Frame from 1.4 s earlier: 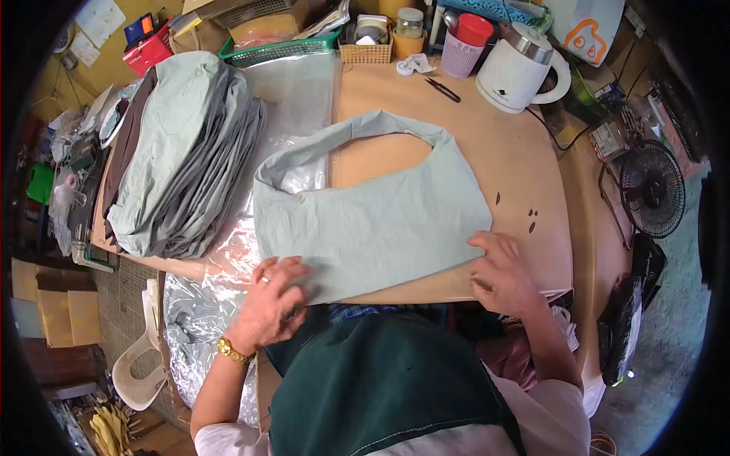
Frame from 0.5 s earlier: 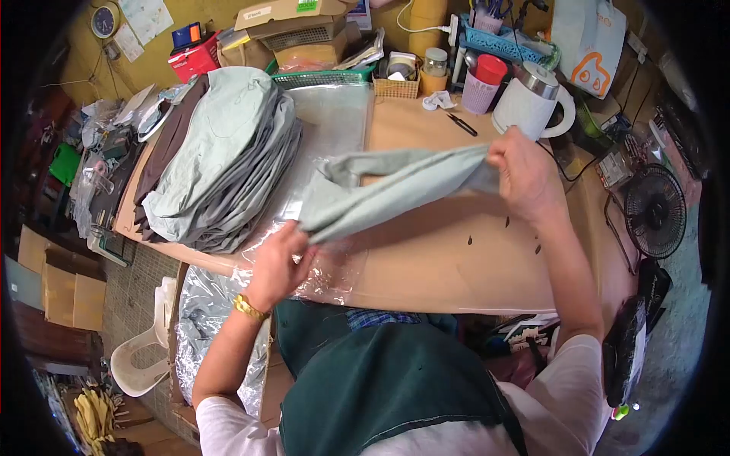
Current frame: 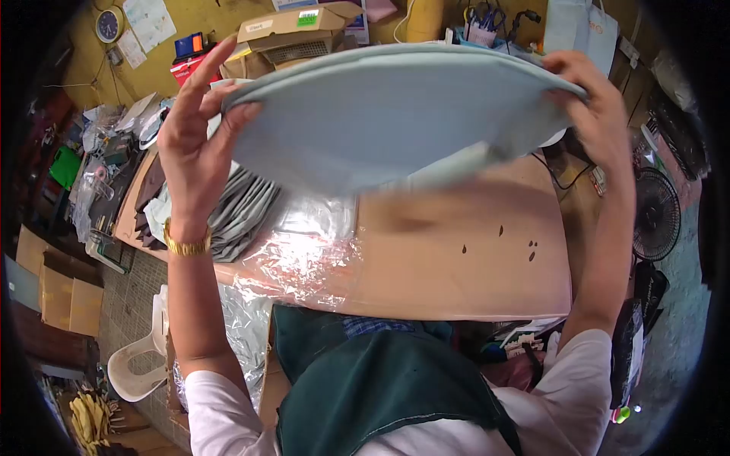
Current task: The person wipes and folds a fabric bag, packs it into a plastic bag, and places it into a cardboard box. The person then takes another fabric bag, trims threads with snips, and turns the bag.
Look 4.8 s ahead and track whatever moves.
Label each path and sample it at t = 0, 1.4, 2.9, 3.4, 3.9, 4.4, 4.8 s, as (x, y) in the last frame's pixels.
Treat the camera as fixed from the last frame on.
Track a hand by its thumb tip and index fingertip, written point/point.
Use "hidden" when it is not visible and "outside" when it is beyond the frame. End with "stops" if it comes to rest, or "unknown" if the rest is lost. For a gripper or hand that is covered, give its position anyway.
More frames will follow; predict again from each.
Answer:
pale green fabric shoulder bag: (394, 114) (400, 232) (423, 225) (423, 225) (423, 225) (425, 232) (419, 230)
clear plastic bag: hidden hidden hidden hidden (275, 205) (289, 199) (282, 198)
stack of green and gray fabric bags: (234, 205) (234, 205) (206, 175) stops
left hand: (252, 111)/(253, 82) (308, 190)/(326, 184) (170, 230)/(168, 226) (225, 256)/(209, 240) (252, 252)/(247, 243) (283, 248)/(290, 247) (306, 256)/(315, 245)
right hand: (556, 100)/(553, 90) (505, 190)/(470, 176) (259, 156)/(262, 151) (283, 229)/(282, 199) (270, 205)/(273, 203) (377, 245)/(379, 206) (318, 253)/(319, 228)

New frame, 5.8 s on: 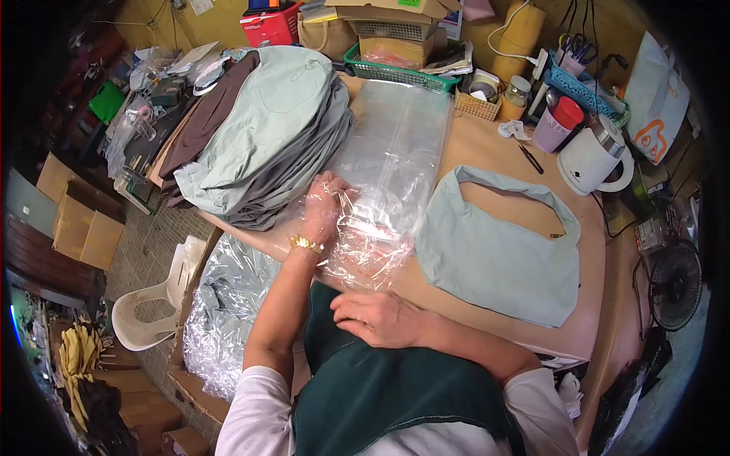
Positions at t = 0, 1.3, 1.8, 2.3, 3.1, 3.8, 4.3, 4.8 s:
clear plastic bag: (376, 194) (371, 185) (376, 183) (375, 182) (376, 182) (371, 183) (364, 197) (238, 297)
left hand: (354, 197)/(349, 192) (348, 170)/(345, 175) (353, 175)/(343, 179) (338, 192)/(332, 175) (312, 186)/(310, 174) (325, 246)/(332, 237) (320, 257)/(323, 276) (124, 418)/(125, 415)
right hand: (346, 328)/(342, 321) (346, 297)/(338, 270) (331, 247)/(338, 215) (343, 184)/(362, 154) (330, 210)/(354, 172) (318, 207)/(346, 166) (334, 215)/(355, 166) (333, 218)/(355, 166)

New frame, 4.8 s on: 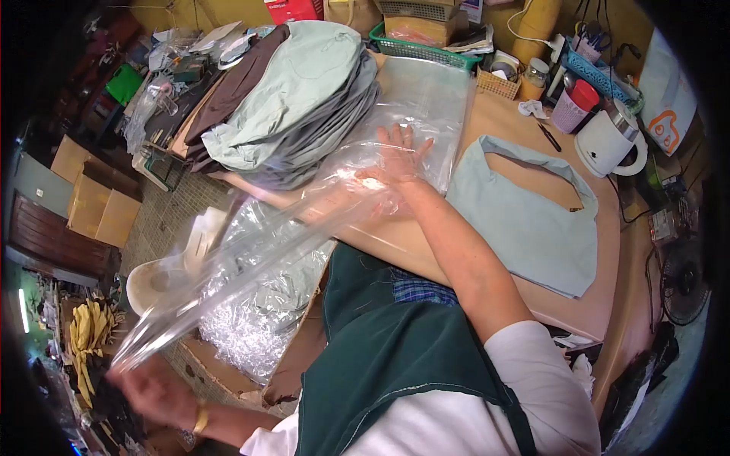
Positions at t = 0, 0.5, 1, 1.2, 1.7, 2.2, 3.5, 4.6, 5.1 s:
clear plastic bag: (262, 251) (256, 261) (425, 235) (448, 238) (436, 245) (447, 241) stops
left hand: (129, 375)/(131, 371) (367, 265)/(356, 267) (437, 190)/(424, 168) (429, 193)/(412, 176) (445, 205)/(441, 200) (391, 207)/(391, 175) (439, 202)/(442, 183) (453, 204)/(448, 196) (444, 181)/(441, 204)
right hand: (360, 179)/(382, 131) (359, 240)/(343, 232) (511, 207)/(508, 206) (529, 199)/(527, 200) (532, 200)/(547, 181) (458, 202)/(459, 200) (467, 195)/(474, 183) (462, 194)/(467, 202) (460, 219)/(468, 216)

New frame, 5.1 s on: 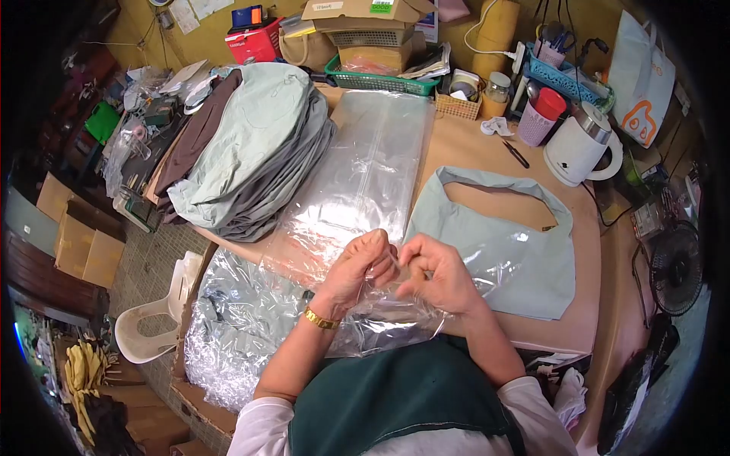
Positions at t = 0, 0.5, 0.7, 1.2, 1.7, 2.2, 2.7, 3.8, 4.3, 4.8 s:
clear plastic bag: (394, 296) (372, 298) (380, 300) (387, 295) (388, 295) (342, 279) (419, 287) (425, 295) (404, 281) (371, 265)
left hand: (384, 237)/(385, 260) (325, 199)/(318, 231) (348, 253)/(343, 264) (332, 255)/(330, 253) (342, 263)/(341, 255) (217, 158)/(235, 167) (312, 257)/(323, 263) (319, 269)/(328, 262) (313, 255)/(323, 261) (272, 202)/(293, 215)
right hand: (405, 274)/(416, 268) (435, 331)/(439, 315) (469, 312)/(465, 297) (500, 252)/(492, 265) (473, 243)/(474, 233) (455, 338)/(451, 325) (535, 278)/(533, 284) (553, 230)/(537, 232) (544, 263)/(525, 259) (486, 296)/(473, 300)

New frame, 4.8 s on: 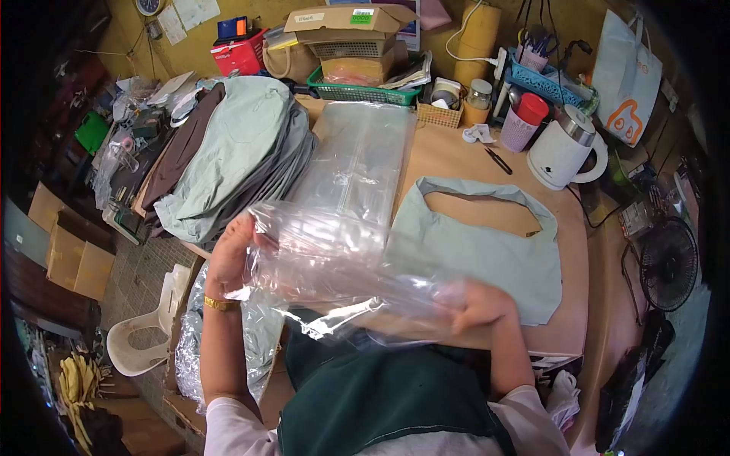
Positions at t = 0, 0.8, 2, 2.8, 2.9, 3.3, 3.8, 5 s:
pale green fabric shoulder bag: (477, 256) (477, 256) (477, 256) (491, 274) (487, 273) (479, 280) (498, 293) (387, 278)
clear plastic bag: (348, 279) (401, 278) (365, 167) (407, 197) (409, 193) (410, 203) (418, 226) (362, 185)
left hand: (250, 219)/(271, 231) (292, 274)/(309, 268) (241, 212)/(261, 198) (460, 283)/(452, 256) (458, 278)/(450, 250) (457, 287)/(445, 259) (449, 340)/(442, 315) (281, 237)/(289, 220)
right hand: (465, 306)/(453, 311) (516, 265)/(495, 262) (542, 222)/(535, 193) (516, 288)/(538, 260) (508, 304)/(527, 270) (481, 346)/(492, 311) (487, 271)/(482, 260) (408, 243)/(397, 231)

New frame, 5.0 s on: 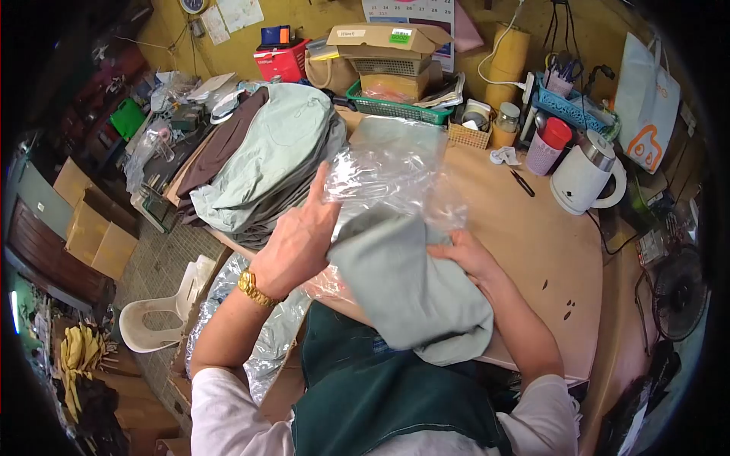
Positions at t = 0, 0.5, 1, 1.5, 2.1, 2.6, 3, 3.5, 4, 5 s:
pale green fabric shoulder bag: (408, 279) (374, 202) (513, 248) (485, 287) (485, 298) (519, 259) (514, 246) (514, 261) (508, 260) (516, 266)
clear plastic bag: (394, 192) (379, 201) (502, 235) (460, 286) (457, 294) (545, 283) (512, 261) (513, 277) (503, 276) (509, 281)
left hand: (316, 231)/(325, 216) (400, 290)/(419, 267) (452, 305)/(489, 255) (438, 360)/(466, 322) (523, 235)/(525, 232) (572, 400)/(617, 362) (457, 324)/(468, 293) (439, 310)/(458, 320) (452, 331)/(450, 343) (471, 320)/(468, 338)
right hand: (431, 250)/(421, 239) (409, 177)/(395, 165) (472, 248)/(467, 229) (442, 255)/(456, 222) (433, 307)/(449, 258) (495, 229)/(517, 208) (448, 233)/(470, 206) (463, 268)/(477, 232) (432, 285)/(434, 242) (452, 283)/(446, 251)

